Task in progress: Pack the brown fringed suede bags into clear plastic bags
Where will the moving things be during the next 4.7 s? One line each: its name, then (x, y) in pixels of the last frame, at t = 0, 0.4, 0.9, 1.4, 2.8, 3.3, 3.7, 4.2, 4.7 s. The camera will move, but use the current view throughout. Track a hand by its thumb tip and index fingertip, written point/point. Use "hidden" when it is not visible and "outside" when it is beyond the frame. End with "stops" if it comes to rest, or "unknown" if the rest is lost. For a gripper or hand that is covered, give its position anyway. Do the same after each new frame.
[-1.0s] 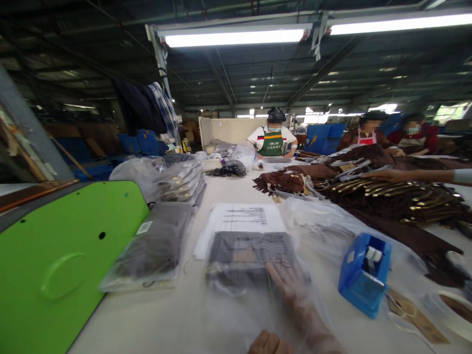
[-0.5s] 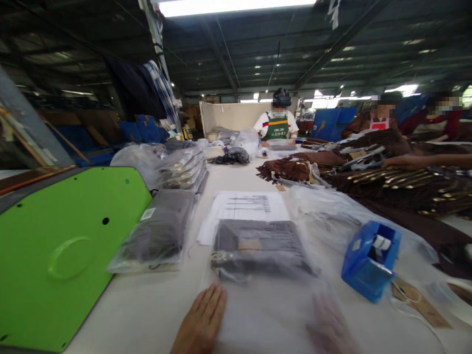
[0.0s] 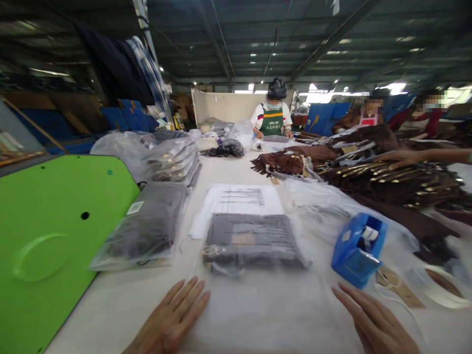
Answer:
clear plastic bag containing a brown suede bag: (252, 262) (252, 256) (250, 266) (251, 273) (249, 265) (247, 261) (248, 261) (248, 259) (249, 266)
left hand: (179, 312)/(209, 293) (186, 276)/(211, 273) (190, 272)/(197, 286) (192, 265)/(196, 270) (261, 279)/(267, 255) stops

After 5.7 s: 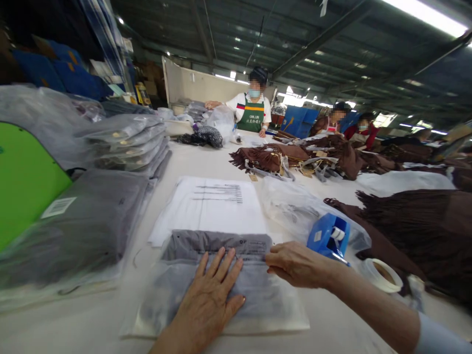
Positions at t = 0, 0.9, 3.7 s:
left hand: (240, 295)/(244, 262) (238, 294)/(244, 262) (165, 270)/(164, 260)
right hand: (271, 269)/(274, 278) (263, 287)/(262, 263) (314, 298)/(312, 292)

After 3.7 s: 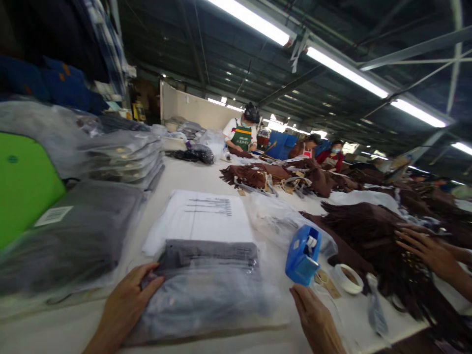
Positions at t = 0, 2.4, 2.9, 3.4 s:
right hand: (293, 293)/(292, 291) (325, 278)/(320, 274) unknown

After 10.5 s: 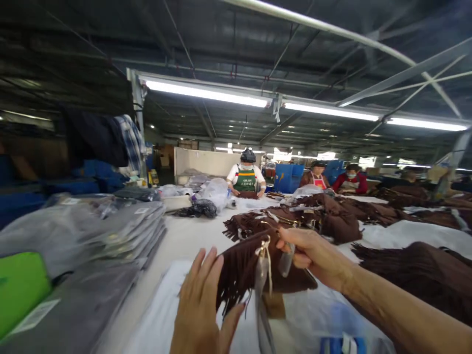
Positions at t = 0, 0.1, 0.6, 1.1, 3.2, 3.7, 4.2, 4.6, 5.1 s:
brown fringed suede bag: (254, 265) (238, 323) hidden outside outside outside outside outside outside
left hand: (230, 304)/(222, 260) (225, 319)/(223, 278) outside unknown
right hand: (279, 230)/(281, 249) (273, 267)/(275, 299) unknown

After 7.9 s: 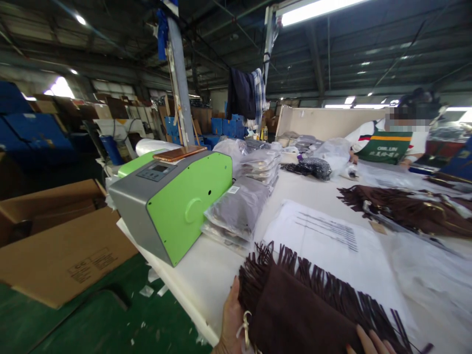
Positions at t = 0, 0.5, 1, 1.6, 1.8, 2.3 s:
brown fringed suede bag: (310, 317) (320, 324) (329, 339) (330, 345) (331, 342) (333, 321)
left hand: (244, 277)/(265, 276) (285, 296)/(283, 274) outside/(343, 330) (285, 277)/(279, 279) (289, 267)/(290, 274) (301, 255)/(305, 270)

